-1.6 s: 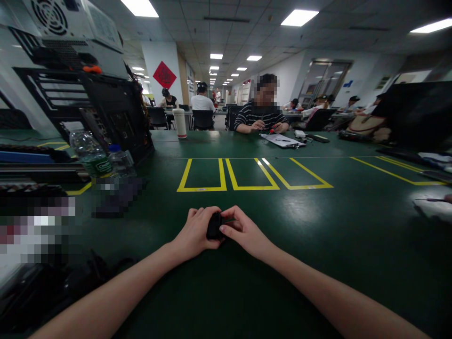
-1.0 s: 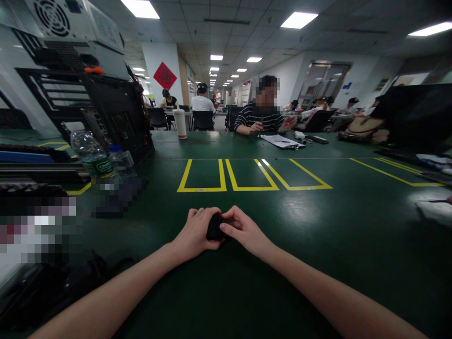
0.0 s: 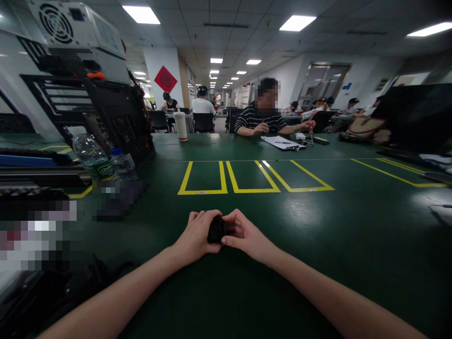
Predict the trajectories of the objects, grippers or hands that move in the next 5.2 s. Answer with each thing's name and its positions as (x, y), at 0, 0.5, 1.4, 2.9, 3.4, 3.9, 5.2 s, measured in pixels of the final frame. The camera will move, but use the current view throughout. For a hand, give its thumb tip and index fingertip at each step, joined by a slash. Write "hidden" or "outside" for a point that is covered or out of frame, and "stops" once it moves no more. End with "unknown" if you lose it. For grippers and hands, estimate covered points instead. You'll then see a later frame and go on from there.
right hand: (224, 240)/(223, 224) (224, 236)/(222, 223) (224, 229)/(223, 223) (224, 239)/(223, 224) (224, 233)/(223, 223) (224, 231)/(222, 222) (225, 237)/(224, 223)

